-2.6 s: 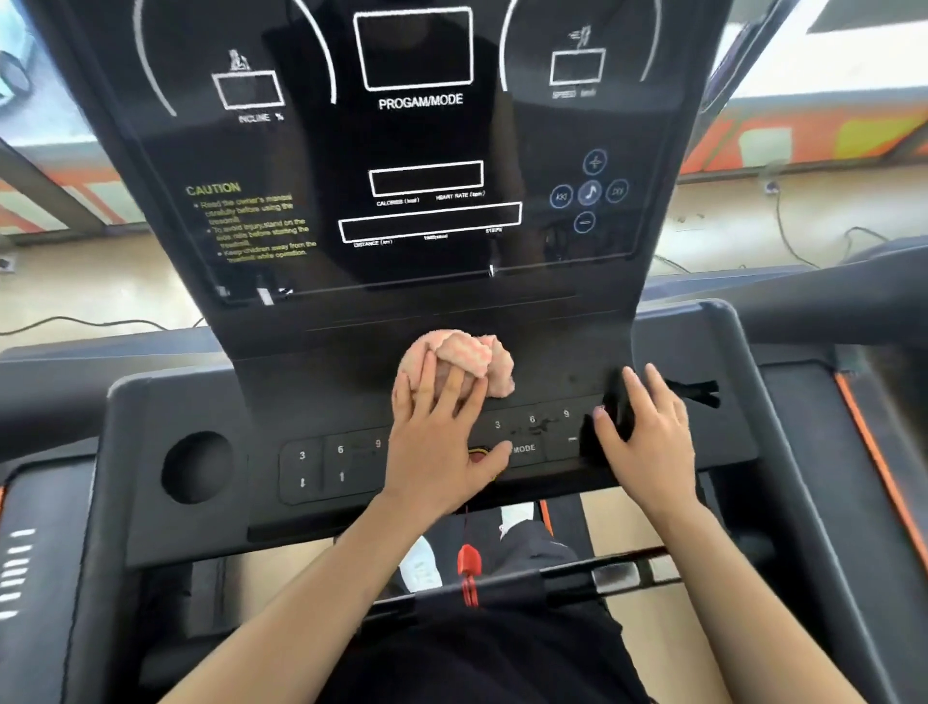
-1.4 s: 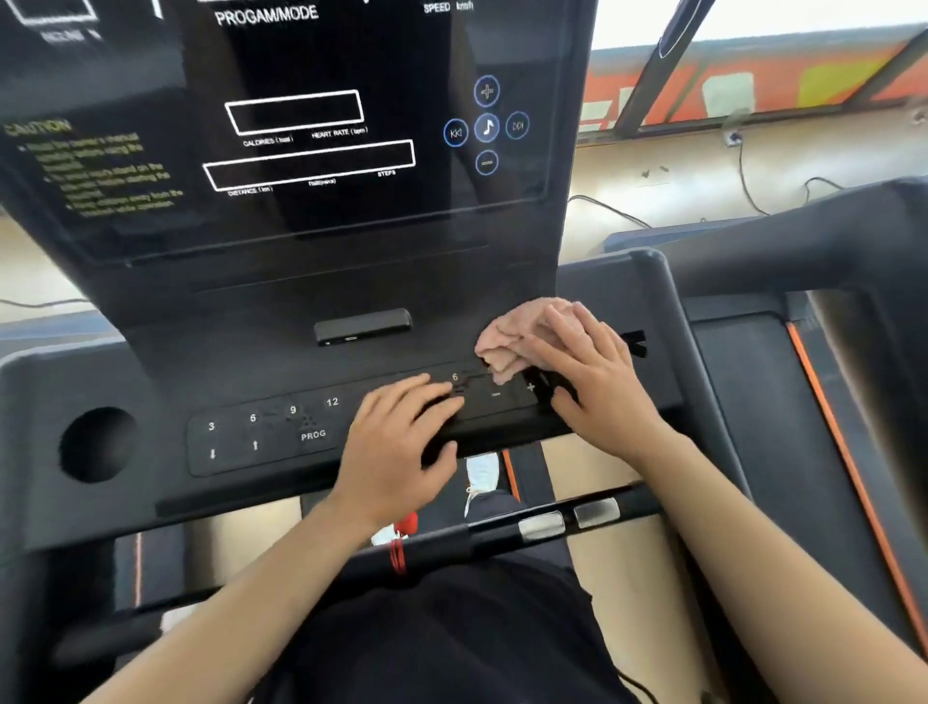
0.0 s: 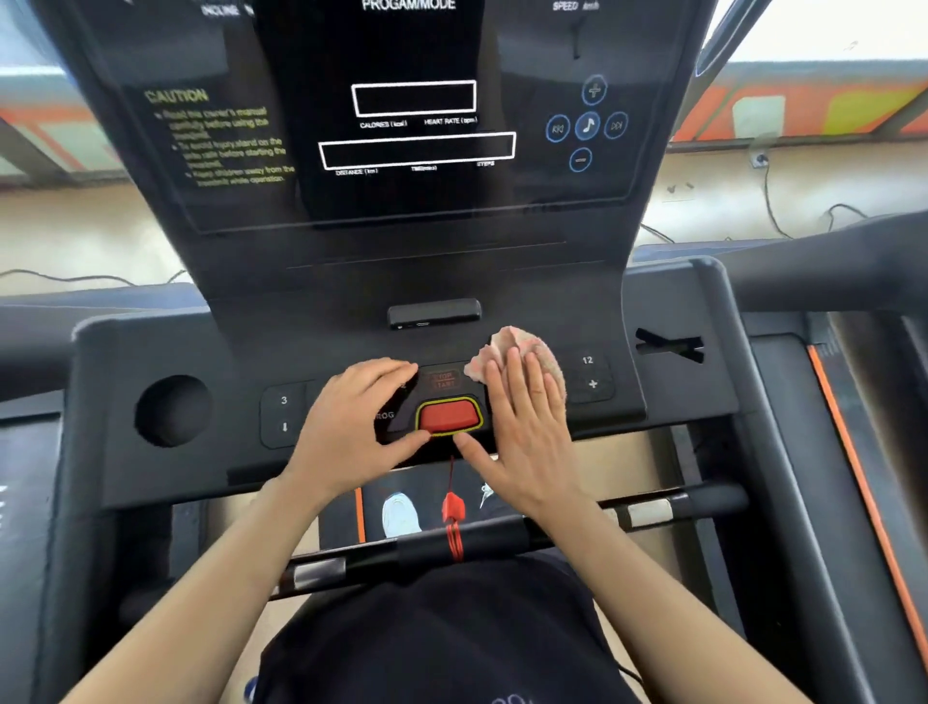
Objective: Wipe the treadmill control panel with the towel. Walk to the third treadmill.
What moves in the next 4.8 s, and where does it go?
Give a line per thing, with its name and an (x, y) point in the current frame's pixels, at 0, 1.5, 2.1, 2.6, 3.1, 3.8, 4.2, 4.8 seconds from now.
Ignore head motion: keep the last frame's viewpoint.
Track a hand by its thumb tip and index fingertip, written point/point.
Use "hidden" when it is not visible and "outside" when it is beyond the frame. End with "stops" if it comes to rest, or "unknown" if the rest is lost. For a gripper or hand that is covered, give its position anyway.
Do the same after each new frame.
pink towel: (515, 361) (281, 426) (397, 413) (628, 415) (705, 613) outside outside outside
left hand: (426, 433)/(408, 369) (315, 435)/(293, 384) (415, 432)/(401, 384) (639, 443)/(638, 410) (730, 595)/(717, 610) outside outside outside
right hand: (460, 427)/(498, 360) (471, 441)/(472, 406) (579, 460)/(610, 406) (652, 490)/(664, 440) (706, 634)/(743, 595) outside outside outside

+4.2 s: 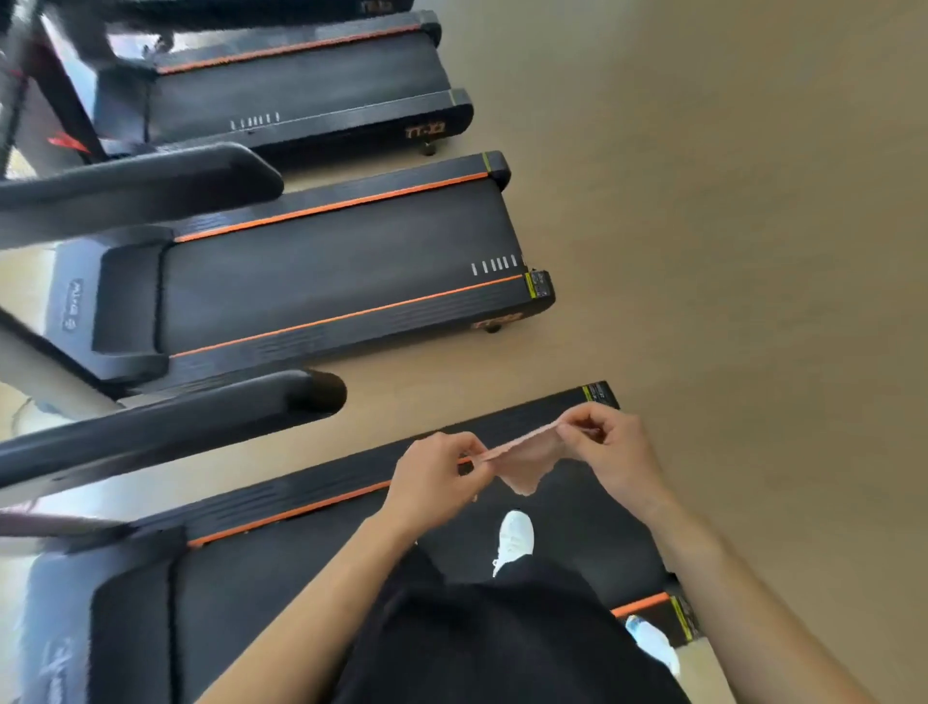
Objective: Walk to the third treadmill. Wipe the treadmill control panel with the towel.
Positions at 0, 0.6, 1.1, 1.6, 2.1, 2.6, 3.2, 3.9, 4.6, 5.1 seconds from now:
pink towel: (525, 456) (487, 275) (397, 127) (283, 59) (105, 38) outside outside outside outside outside
left hand: (490, 461)/(490, 471) (447, 258)/(461, 263) (356, 130)/(367, 136) (268, 83)/(274, 79) (88, 72)/(97, 70) outside outside outside outside outside
right hand: (560, 431)/(556, 431) (546, 275)/(538, 261) (440, 114)/(435, 112) (305, 38)/(306, 35) (119, 5)/(119, 1) outside outside outside outside outside

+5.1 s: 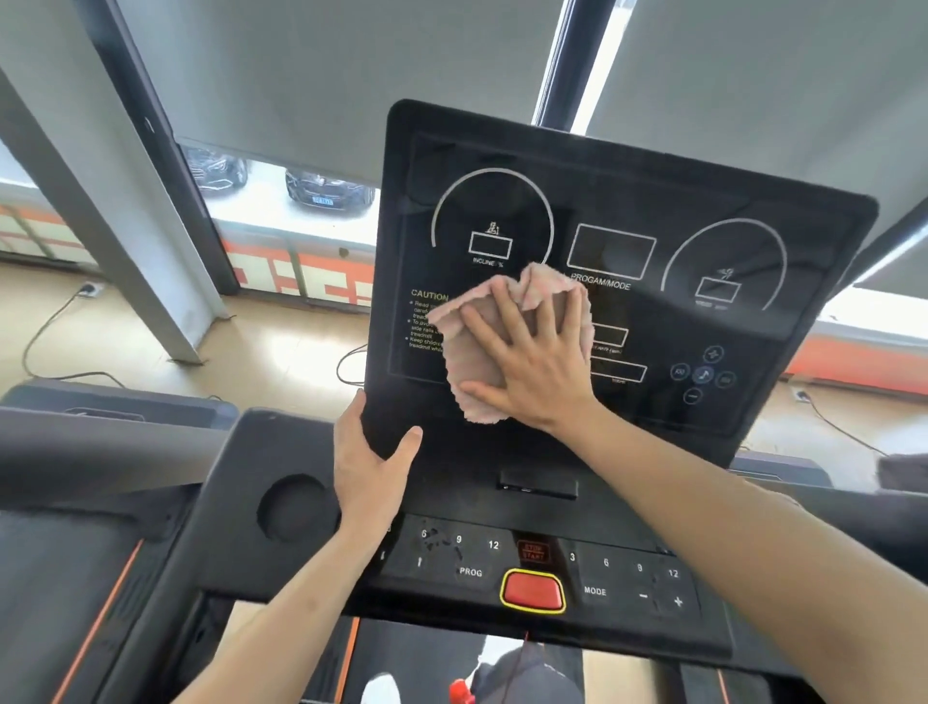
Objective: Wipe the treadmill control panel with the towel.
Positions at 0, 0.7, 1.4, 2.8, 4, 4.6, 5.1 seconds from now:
pink towel: (510, 337) (622, 217) (586, 373) (707, 327) (673, 460) (568, 443) (445, 437)
left hand: (415, 430)/(364, 393) (464, 427)/(373, 391) (459, 446)/(383, 389) (523, 471)/(512, 423) (490, 496)/(502, 443) (393, 527)/(376, 469) (359, 509)/(356, 473)
right hand: (466, 377)/(473, 302) (563, 236)/(598, 155) (542, 383)/(569, 329) (669, 319)/(714, 275) (626, 474)/(645, 428) (523, 458)/(519, 419) (399, 471)/(384, 426)

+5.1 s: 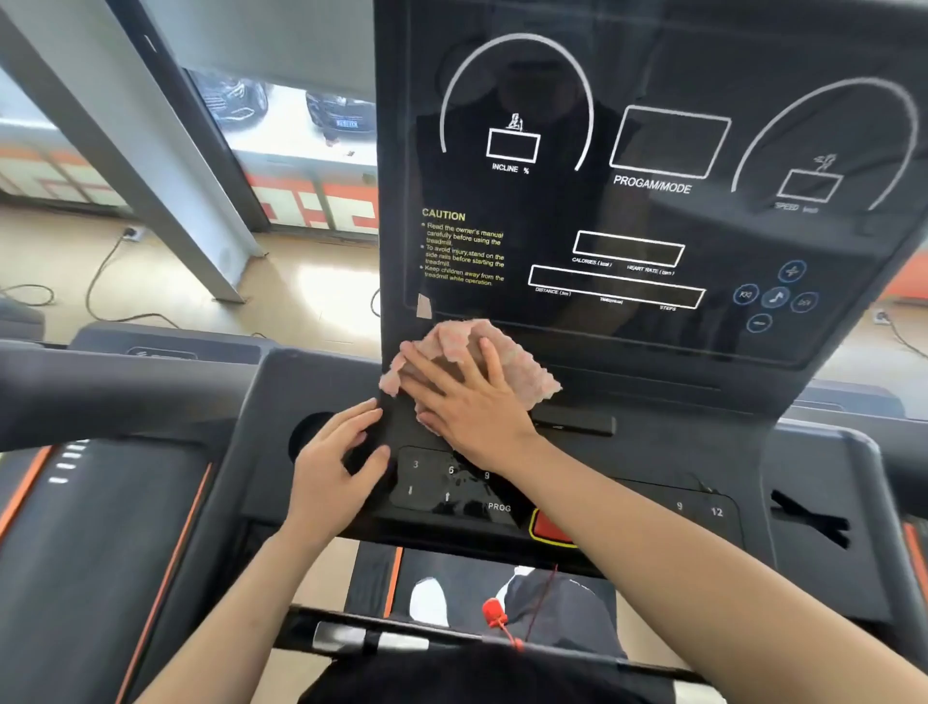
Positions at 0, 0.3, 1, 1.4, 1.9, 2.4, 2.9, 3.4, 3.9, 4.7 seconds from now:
pink towel: (470, 373) (455, 395) (440, 402) (524, 415) (672, 447) (757, 486) (750, 490) (753, 511) (669, 498) (572, 488)
left hand: (384, 446)/(380, 411) (379, 448)/(381, 421) (506, 459)/(453, 397) (600, 491)/(564, 407) (719, 544)/(710, 458) (744, 563)/(780, 537) (620, 553)/(599, 472) (614, 552)/(600, 473) (603, 557)/(599, 475) (434, 542)/(391, 455)
right hand: (423, 409)/(405, 362) (420, 441)/(393, 424) (681, 504)/(706, 477) (704, 523)/(722, 497) (718, 538)/(730, 506) (807, 575)/(805, 546) (746, 538)/(750, 500) (716, 549)/(756, 499) (613, 555)/(662, 495) (520, 546)/(566, 481)

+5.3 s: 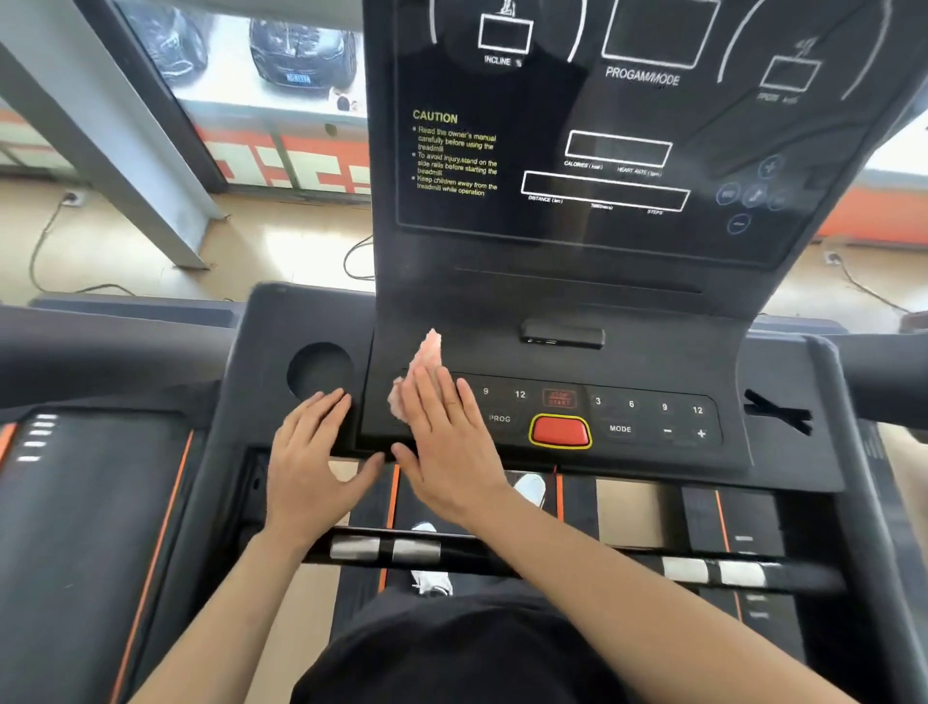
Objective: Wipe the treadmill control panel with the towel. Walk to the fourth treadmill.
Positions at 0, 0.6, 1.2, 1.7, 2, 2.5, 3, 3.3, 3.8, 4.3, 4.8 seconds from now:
pink towel: (419, 379) (403, 411) (488, 406) (633, 400) (723, 420) (693, 535) outside outside outside outside hidden
left hand: (376, 448)/(344, 399) (426, 429)/(383, 372) (507, 435)/(487, 381) (636, 441)/(640, 405) (723, 461)/(726, 426) (697, 516)/(694, 496) outside outside outside outside unknown
right hand: (397, 446)/(409, 380) (557, 458)/(547, 431) (691, 483)/(736, 455) (723, 497)/(734, 456) (755, 516)/(753, 480) (735, 568)/(716, 524) outside outside outside outside unknown

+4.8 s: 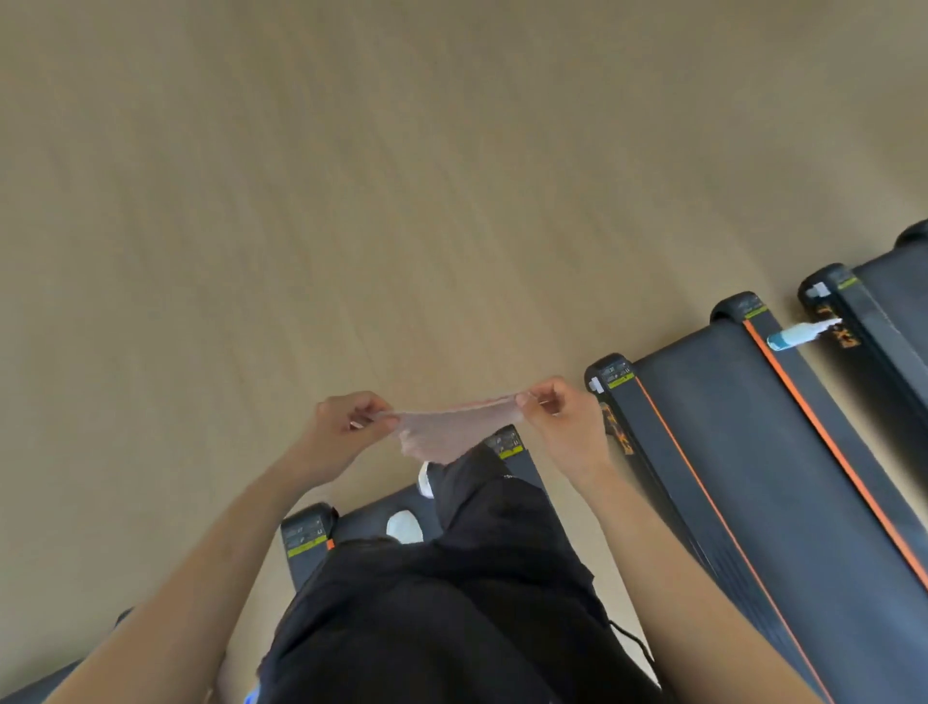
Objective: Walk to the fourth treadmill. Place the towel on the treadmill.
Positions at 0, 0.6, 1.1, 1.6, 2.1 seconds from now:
pink towel: (452, 428) (540, 245) (689, 228) (825, 258) (855, 288)
left hand: (392, 423)/(390, 429) (521, 221)/(524, 225) (700, 200)/(697, 203) (842, 241)/(844, 239) (876, 284)/(870, 286)
right hand: (519, 398)/(524, 402) (567, 272)/(569, 265) (706, 260)/(704, 259) (836, 285)/(838, 281) (854, 306)/(852, 305)

